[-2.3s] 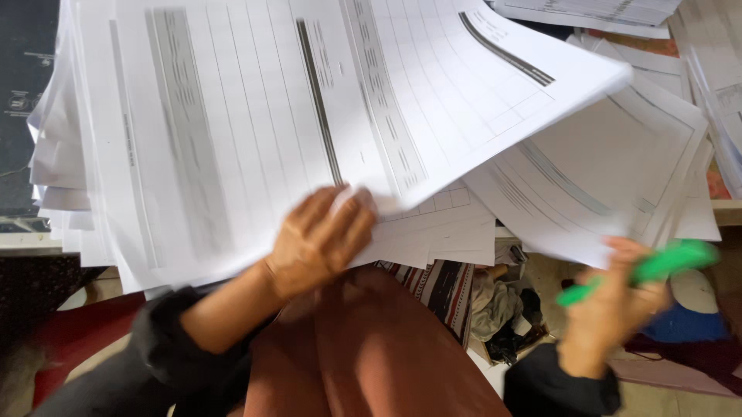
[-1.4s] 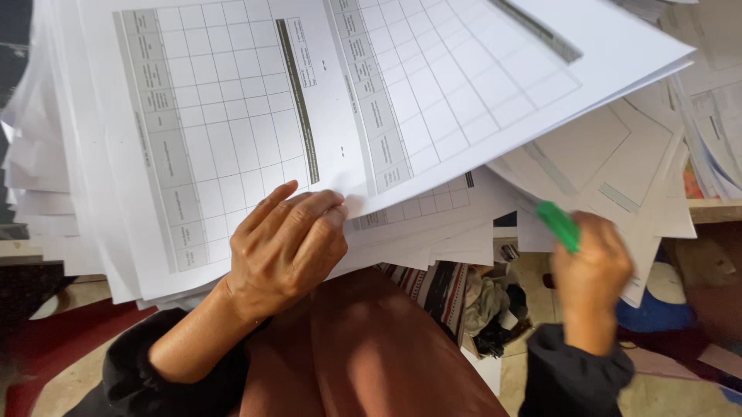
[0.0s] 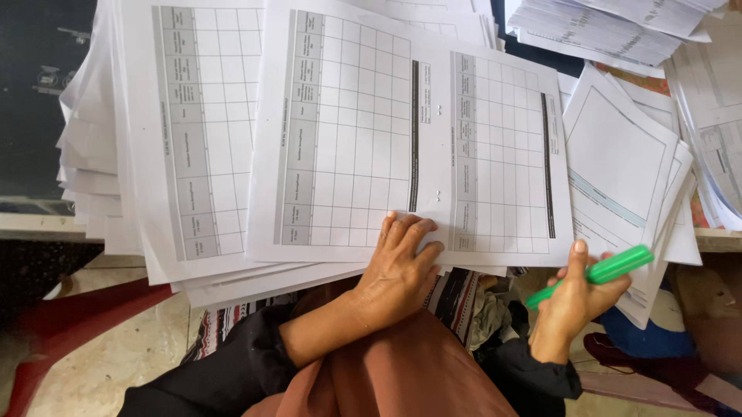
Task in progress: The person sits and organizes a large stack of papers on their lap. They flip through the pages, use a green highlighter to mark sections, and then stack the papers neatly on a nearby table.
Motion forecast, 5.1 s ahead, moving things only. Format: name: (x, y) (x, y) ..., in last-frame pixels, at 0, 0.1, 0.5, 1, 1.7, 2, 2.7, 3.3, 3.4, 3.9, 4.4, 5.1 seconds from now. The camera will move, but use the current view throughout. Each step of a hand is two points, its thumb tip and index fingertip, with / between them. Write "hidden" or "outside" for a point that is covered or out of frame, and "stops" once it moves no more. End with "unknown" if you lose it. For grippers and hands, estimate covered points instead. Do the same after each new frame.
green highlighter: (591, 276) (576, 289) (619, 283) (453, 241) (393, 224) (387, 223) (425, 150) (453, 236) (463, 276) (704, 300) (709, 309) (558, 276)
stapled white form booklet: (427, 145) (428, 143) (436, 147) (377, 128) (313, 127) (310, 129) (342, 119) (351, 126) (359, 121) (564, 223) (648, 201) (648, 201)
stapled white form booklet: (215, 133) (215, 133) (215, 133) (215, 133) (215, 133) (215, 133) (215, 133) (215, 133) (215, 133) (215, 133) (337, 121) (387, 149)
left hand: (435, 269)/(440, 255) (429, 270)/(442, 255) (453, 278)/(449, 251) (326, 195)/(309, 128) (268, 214)/(263, 169) (268, 216)/(266, 171) (280, 229)/(335, 195) (310, 199)/(341, 168) (341, 198)/(343, 140) (411, 233)/(416, 175) (381, 246)/(390, 189) (406, 260)/(413, 255)
right hand: (584, 250)/(604, 268) (576, 260)/(578, 279) (593, 252)/(589, 269) (424, 232)/(450, 193) (369, 222)/(388, 179) (364, 224)/(383, 182) (426, 165)/(418, 144) (422, 243)/(417, 217) (437, 285)/(437, 259) (632, 291)/(643, 291) (693, 289)/(704, 289) (563, 258)/(533, 270)

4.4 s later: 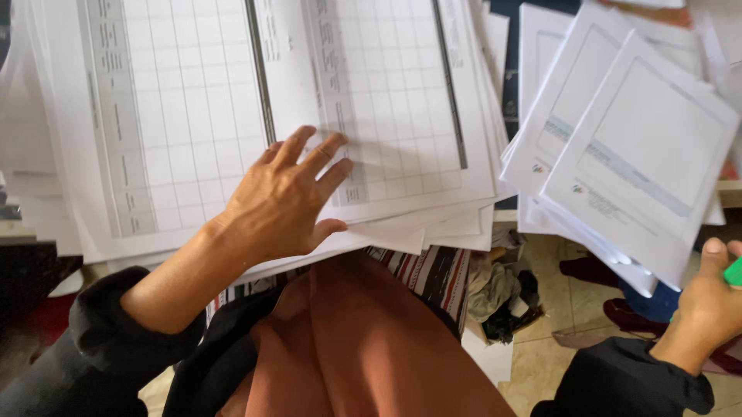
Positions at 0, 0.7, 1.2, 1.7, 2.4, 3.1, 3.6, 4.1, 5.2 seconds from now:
green highlighter: (734, 273) (545, 249) (554, 257) (578, 266) (588, 265) (548, 284) (446, 321) (493, 311) (569, 223)
stapled white form booklet: (290, 98) (341, 123) (340, 120) (352, 173) (353, 167) (341, 160) (329, 158) (328, 150) (375, 221)
left hand: (347, 229)/(350, 167) (367, 244)/(375, 237) (376, 212)/(367, 167) (383, 305)/(383, 258) (358, 281)/(369, 273) (349, 226)/(342, 237) (338, 293)/(335, 290) (333, 259)/(328, 258) (366, 350)/(355, 358)
right hand: (715, 252)/(728, 252) (548, 229)/(518, 243) (556, 229)/(531, 238) (576, 236)/(550, 238) (593, 236)/(569, 234) (511, 267)/(507, 263) (426, 296)/(441, 290) (452, 303)/(446, 285) (544, 243)/(554, 254)

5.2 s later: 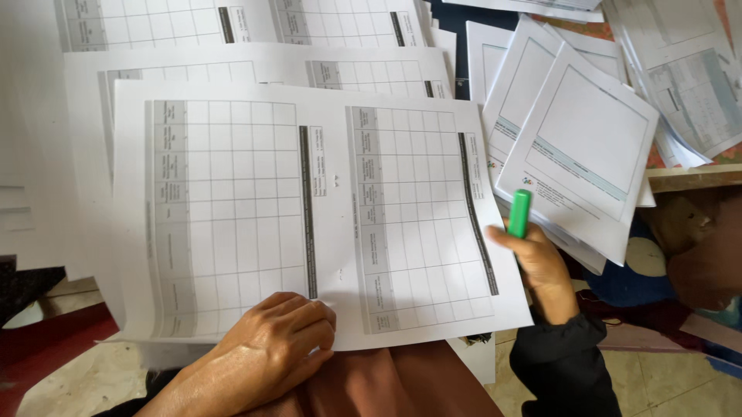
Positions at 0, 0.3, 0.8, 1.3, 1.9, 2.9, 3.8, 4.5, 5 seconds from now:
green highlighter: (519, 215) (695, 222) (707, 237) (548, 246) (535, 215) (312, 188) (309, 188) (354, 94) (418, 227)
stapled white form booklet: (334, 220) (493, 161) outside (623, 77) stops
stapled white form booklet: (272, 70) (272, 70) (305, 174) (302, 162) (332, 127) (248, 106) (247, 114) (256, 122) (278, 137)
left hand: (334, 344)/(324, 353) (327, 334)/(327, 323) (313, 331)/(338, 266) (315, 292)/(328, 252) (344, 272)/(340, 205) (197, 229)/(160, 177) (209, 226)/(239, 186) (187, 230)/(252, 185) (252, 281)/(310, 246)
right hand: (499, 236)/(509, 245) (636, 226)/(635, 220) (736, 225)/(726, 211) (544, 225)/(533, 237) (509, 189)/(508, 213) (290, 201)/(295, 149) (293, 206)/(295, 152) (333, 105)/(317, 81) (389, 239)/(406, 225)

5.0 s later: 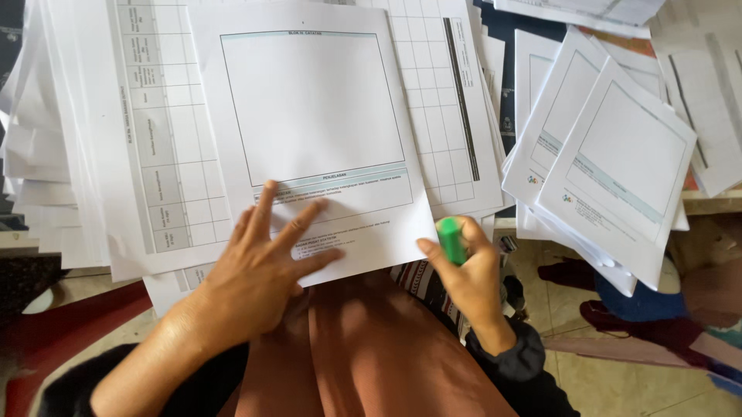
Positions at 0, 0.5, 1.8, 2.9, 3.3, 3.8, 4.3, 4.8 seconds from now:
green highlighter: (451, 241) (657, 292) (369, 275) (402, 256) (375, 240) (367, 242) (378, 245) (390, 250)
stapled white form booklet: (315, 141) (579, 158) hidden hidden hidden hidden hidden hidden
stapled white form booklet: (168, 127) (315, 106) (312, 118) (301, 121) (296, 118) (284, 120) (277, 120) (285, 123)
left hand: (279, 288)/(341, 256) (317, 250)/(311, 204) (242, 206)/(197, 128) (200, 195)/(199, 141) (194, 233)/(207, 197) (188, 243)/(196, 207) (188, 248)/(189, 199) (247, 210)/(246, 172)
right hand: (421, 251)/(438, 238) (669, 270)/(678, 264) (358, 249)/(368, 220) (380, 245)/(401, 233) (402, 240)/(367, 201) (395, 238)/(354, 201) (391, 235)/(348, 203) (399, 252)/(344, 199)

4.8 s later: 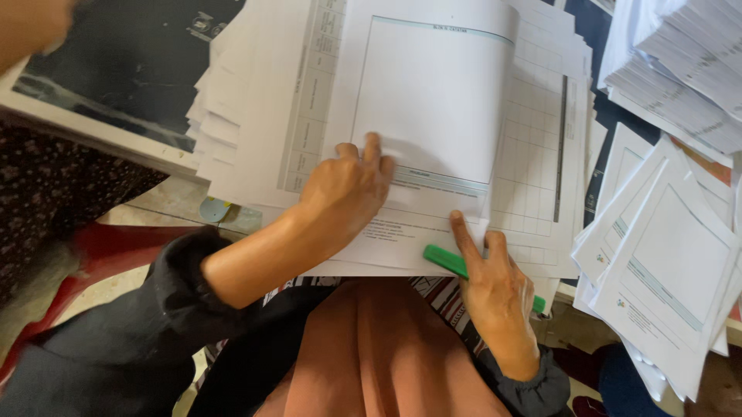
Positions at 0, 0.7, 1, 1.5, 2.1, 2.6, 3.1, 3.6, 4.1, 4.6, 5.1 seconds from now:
green highlighter: (481, 278) (534, 78) (511, 220) (545, 325) (703, 401) (602, 307) (501, 314) (489, 306) (482, 246) (477, 245) (510, 141)
stapled white form booklet: (417, 137) (398, 144) (399, 144) (402, 161) (664, 273) stops
stapled white form booklet: (301, 98) (301, 98) (301, 98) (301, 98) (443, 116) (506, 180) (499, 171) (462, 152) (444, 148) (440, 149) (432, 157)
left hand: (367, 200)/(382, 167) (363, 203)/(440, 175) (366, 198)/(440, 174) (447, 286)/(454, 276) (439, 206)/(441, 215) (502, 294)/(502, 280) (472, 187)/(468, 167) (371, 198)/(374, 126) (347, 182)/(374, 152) (353, 198)/(370, 160) (355, 208)/(407, 190)
right hand: (482, 283)/(459, 220) (508, 69)/(501, 67) (476, 212)/(495, 213) (540, 311)/(504, 296) (714, 368)/(721, 377) (579, 281)/(580, 287) (493, 285)/(485, 271) (457, 287)/(482, 249) (451, 246)/(483, 204) (446, 245)/(475, 204) (502, 151)/(503, 123)

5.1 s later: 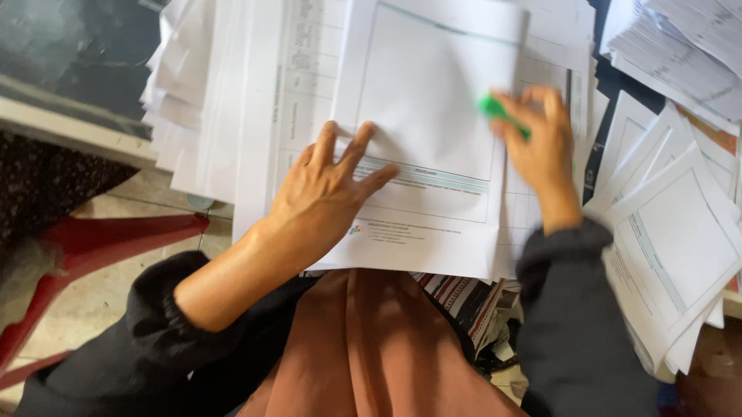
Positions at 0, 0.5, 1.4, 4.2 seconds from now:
green highlighter: (506, 118) (523, 244) (657, 169) hidden
stapled white form booklet: (423, 137) (428, 144) (452, 144) hidden
pile of folded white booklets: (663, 232) (663, 232) (663, 232) (494, 88)
left hand: (340, 196)/(395, 175) (334, 202)/(394, 173) (460, 267)/(480, 229) unknown
right hand: (497, 129)/(498, 98) (491, 231)/(485, 222) (535, 205)/(517, 203) (709, 230)/outside

